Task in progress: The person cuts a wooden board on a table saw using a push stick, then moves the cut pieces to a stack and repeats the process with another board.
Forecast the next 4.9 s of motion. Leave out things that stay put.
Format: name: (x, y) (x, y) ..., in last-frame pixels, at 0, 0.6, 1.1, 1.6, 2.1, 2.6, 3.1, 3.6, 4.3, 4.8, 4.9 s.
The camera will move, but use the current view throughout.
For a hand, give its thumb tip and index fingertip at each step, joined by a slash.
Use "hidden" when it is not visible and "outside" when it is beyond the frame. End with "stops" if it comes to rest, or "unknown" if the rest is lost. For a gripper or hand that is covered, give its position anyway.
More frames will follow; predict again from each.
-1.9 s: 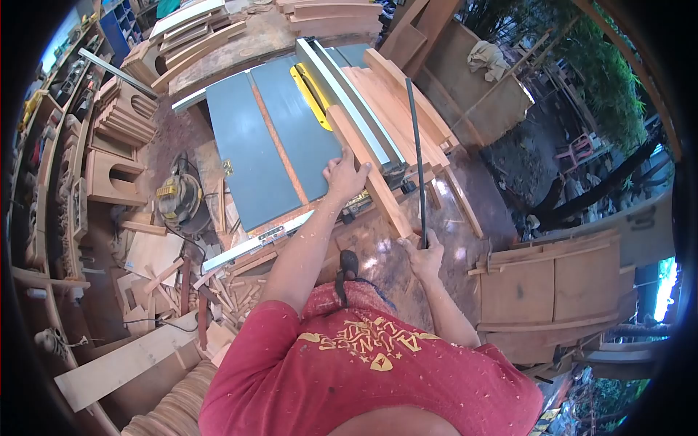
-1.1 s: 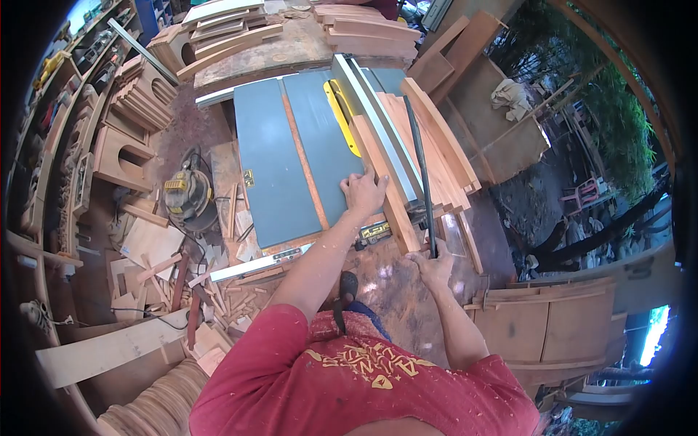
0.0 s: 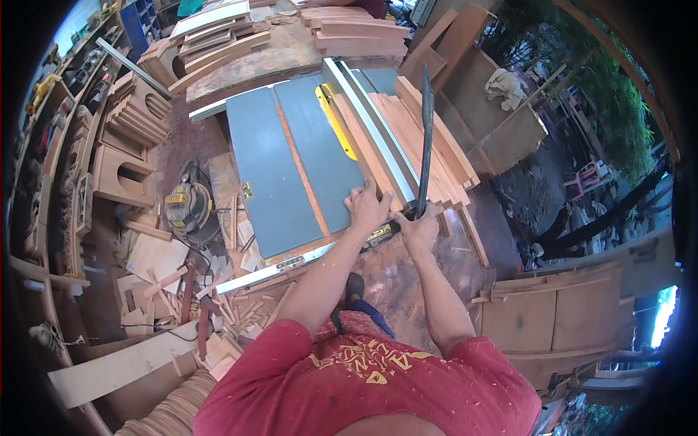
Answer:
black push stick: (426, 144) (426, 248) (414, 218) (405, 202) (393, 182) (382, 166) (376, 153) (333, 77) (395, 71) (439, 71) (456, 109)
curved wooden board: (368, 153) (363, 139) (359, 128) (356, 121) (345, 113) (341, 102) (335, 93) (312, 60) stops
left hand: (391, 195)/(367, 179) (384, 182)/(361, 167) (378, 171)/(356, 156) (381, 190)/(362, 163) (265, 195)/(239, 181) (262, 197)/(239, 191) (259, 196)/(238, 192) (254, 199)/(235, 195) (253, 196)/(235, 191) (249, 201)/(227, 196) (248, 201)/(227, 196)
right hand: (396, 214)/(419, 207) (460, 310)/(460, 284) (455, 277)/(450, 245) (449, 259)/(443, 228) (436, 234)/(430, 206) (425, 211)/(417, 183) (415, 190)/(407, 164) (355, 88)/(349, 85) (312, 56)/(308, 59) (461, 120)/(471, 115) (464, 160)/(477, 153)

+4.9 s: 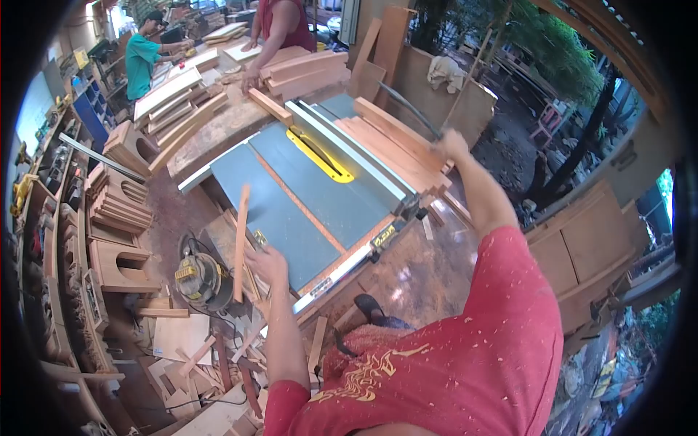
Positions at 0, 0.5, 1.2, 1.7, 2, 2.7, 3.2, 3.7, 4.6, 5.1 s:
black push stick: (411, 109) (466, 131) (514, 200) (466, 199) (445, 192) (454, 251) (456, 258) (447, 247) (429, 227) (417, 214)
curved wooden board: (400, 132) (419, 141) (416, 233) (405, 222) (394, 214) (377, 198) (375, 192) (365, 185) (350, 170) (341, 162)
left hand: (264, 246)/(242, 248) (336, 250)/(310, 238) (396, 229)/(404, 222) (404, 217)/(380, 206) (394, 211)/(373, 203) (374, 194)/(355, 184) (368, 187)/(349, 178) (361, 180)/(343, 178) (362, 184)/(344, 179) (358, 180)/(341, 175)
right hand: (433, 149)/(441, 139) (455, 180)/(457, 181) (471, 279)/(485, 267) (443, 268)/(456, 264) (434, 261)/(445, 254) (492, 291)/(489, 277) (506, 293)/(498, 276) (498, 285)/(489, 266) (480, 264)/(469, 242) (467, 250)/(454, 225)

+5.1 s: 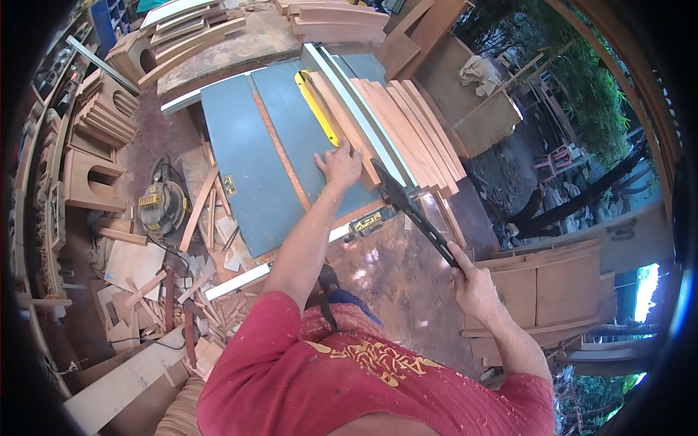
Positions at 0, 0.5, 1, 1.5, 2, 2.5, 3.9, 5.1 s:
black push stick: (416, 215) (401, 189) (387, 168) (376, 155) (369, 145) (325, 78) (469, 137) (408, 221)
curved wooden board: (347, 126) (334, 110) (320, 99) (309, 93) (303, 86) (272, 53) (289, 22) (289, 22)
curved wooden board: (437, 126) (437, 126) (437, 126) (437, 126) (437, 126) hidden (440, 132) (394, 226)
left hand: (358, 151)/(341, 140) (360, 158)/(343, 143) (310, 174)/(299, 158) (242, 195)/(224, 191) (243, 201)/(222, 195) (241, 215)/(223, 207) (239, 216)/(214, 209) (400, 232)/(376, 204)
right hand: (457, 274)/(452, 242) (447, 245)/(440, 214) (432, 218)/(425, 189) (419, 198)/(412, 171) (410, 184)/(403, 159) (355, 94)/(344, 82) (461, 163)/(467, 172) (423, 283)/(432, 275)

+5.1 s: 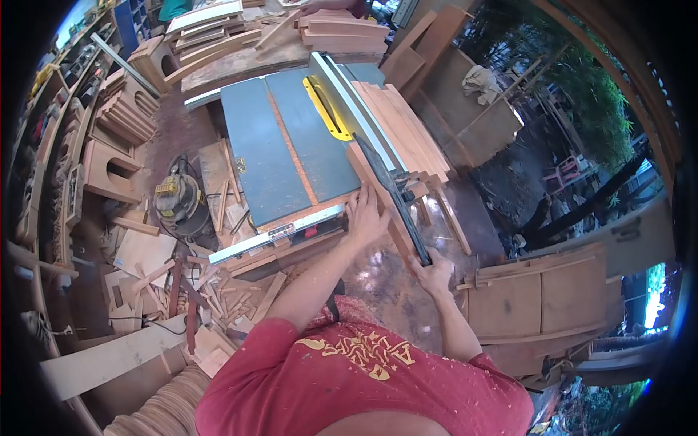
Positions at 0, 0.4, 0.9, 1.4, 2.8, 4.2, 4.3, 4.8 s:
black push stick: (396, 198) (398, 176) (421, 192) (433, 261) (413, 208) (384, 157) (381, 153) (373, 139)
curved wooden board: (384, 203) (380, 189) (373, 172) (370, 161) (351, 131) (330, 99) (328, 97) (319, 86)
left hand: (389, 208)/(367, 183) (382, 190)/(362, 169) (372, 172)/(354, 153) (366, 160)/(349, 141) (355, 142)/(342, 136) (361, 159)/(344, 135) (360, 157)/(342, 132) (310, 153)/(302, 139)
right hand: (412, 257)/(421, 252) (404, 239)/(414, 233) (428, 259)/(431, 250) (467, 319)/(468, 298) (455, 264)/(450, 234) (425, 200)/(418, 175) (422, 194)/(414, 170) (410, 174)/(402, 152)

